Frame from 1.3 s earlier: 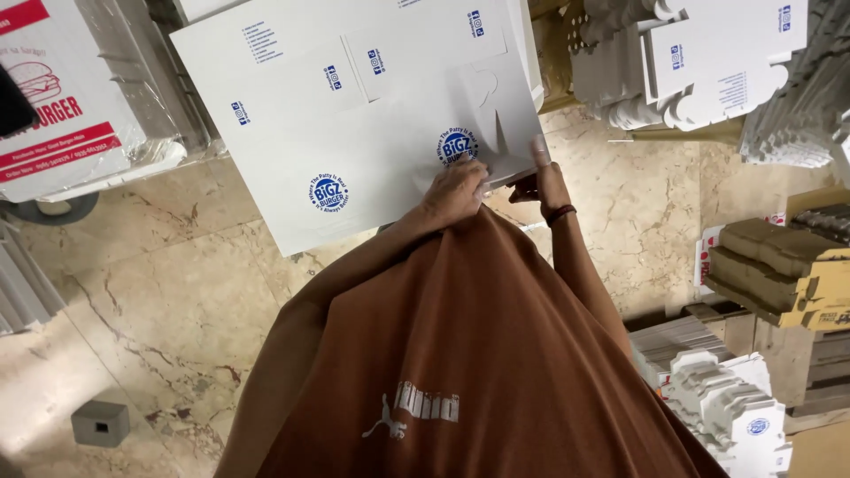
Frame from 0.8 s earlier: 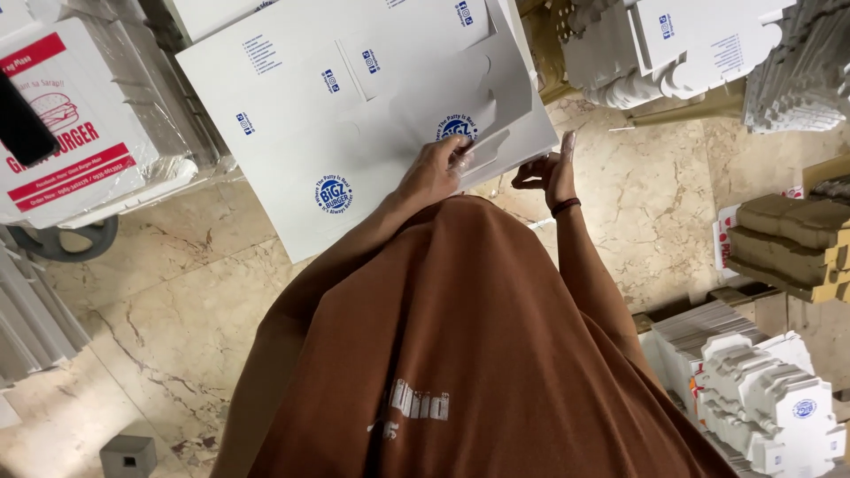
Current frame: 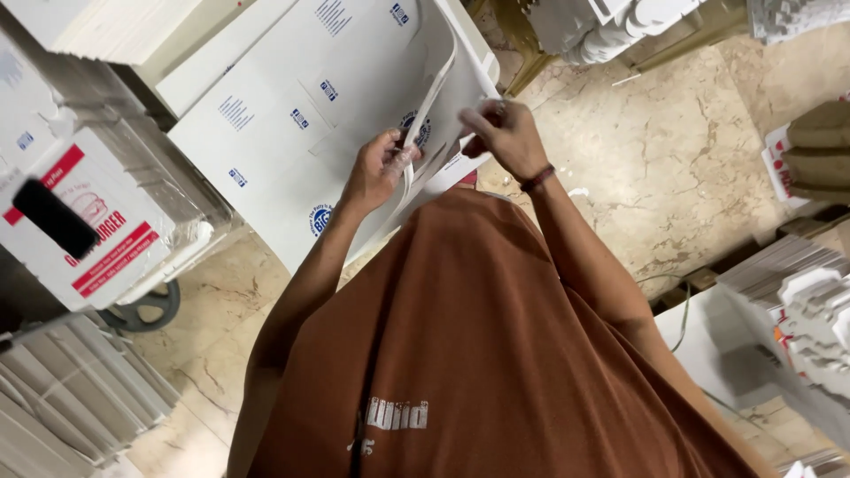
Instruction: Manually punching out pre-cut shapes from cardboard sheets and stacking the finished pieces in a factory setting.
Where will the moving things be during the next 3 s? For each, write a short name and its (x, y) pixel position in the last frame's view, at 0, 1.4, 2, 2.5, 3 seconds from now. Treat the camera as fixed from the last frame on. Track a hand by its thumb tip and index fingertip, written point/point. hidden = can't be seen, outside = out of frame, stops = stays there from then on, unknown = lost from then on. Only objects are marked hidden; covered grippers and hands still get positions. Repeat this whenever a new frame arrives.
white printed die-cut cardboard sheets: (332, 130) (348, 118) (344, 111) (307, 106) (108, 119)
stack of white Bigz Burger cardboard sheets: (206, 69) (206, 69) (206, 69) (206, 69) (365, 124)
left hand: (412, 148)/(409, 137) (446, 153)/(454, 134) (453, 162)/(451, 127) (357, 155)/(355, 138) (39, 85)/(42, 64)
right hand: (460, 112)/(464, 122) (465, 139)/(466, 151) (457, 139)/(461, 173) (517, 123)/(524, 138) (454, 153)/(456, 157)

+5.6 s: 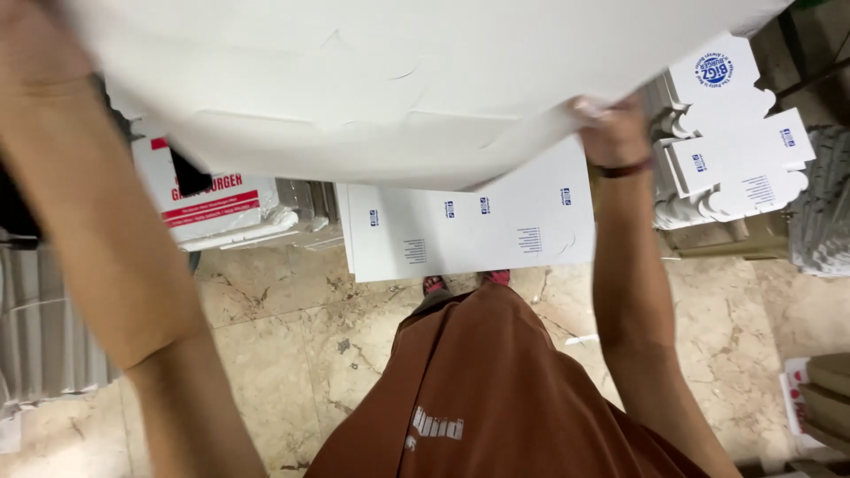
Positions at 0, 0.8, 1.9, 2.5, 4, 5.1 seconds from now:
stack of white Bigz Burger cardboard sheets: (467, 206) (467, 206) (459, 174) (458, 180) (498, 204) (491, 183)

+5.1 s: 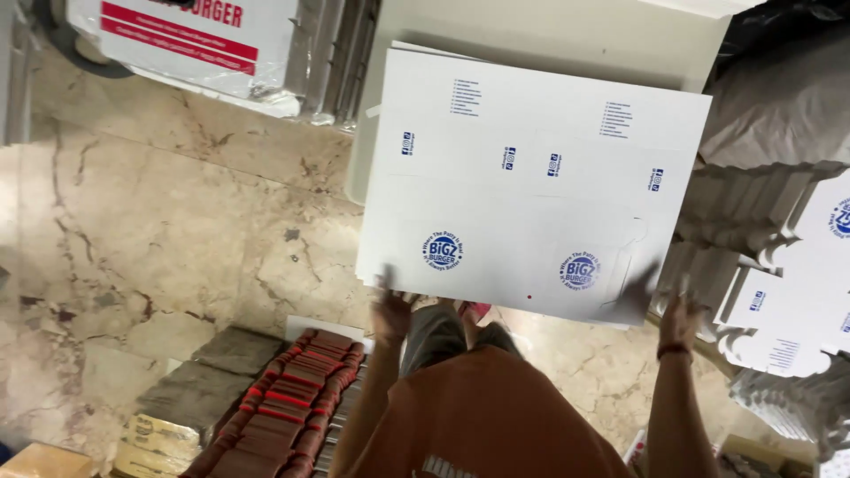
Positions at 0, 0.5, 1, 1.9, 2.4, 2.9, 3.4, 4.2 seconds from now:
stack of white Bigz Burger cardboard sheets: (531, 186) (523, 143) (502, 156) (513, 150) (503, 148) (520, 148) (519, 134) (515, 138)
left hand: (401, 273)/(417, 267) (361, 205)/(335, 208) (364, 199)/(346, 173) (366, 192)/(353, 175) (361, 195)/(349, 172) (346, 192)/(349, 174) (353, 194)/(355, 174) (354, 192)/(351, 176)
right hand: (681, 271)/(677, 275) (626, 263)/(612, 273) (604, 283)/(608, 286) (641, 277)/(655, 270) (612, 281)/(612, 281) (608, 267)/(629, 286) (613, 267)/(633, 288) (615, 261)/(622, 270)

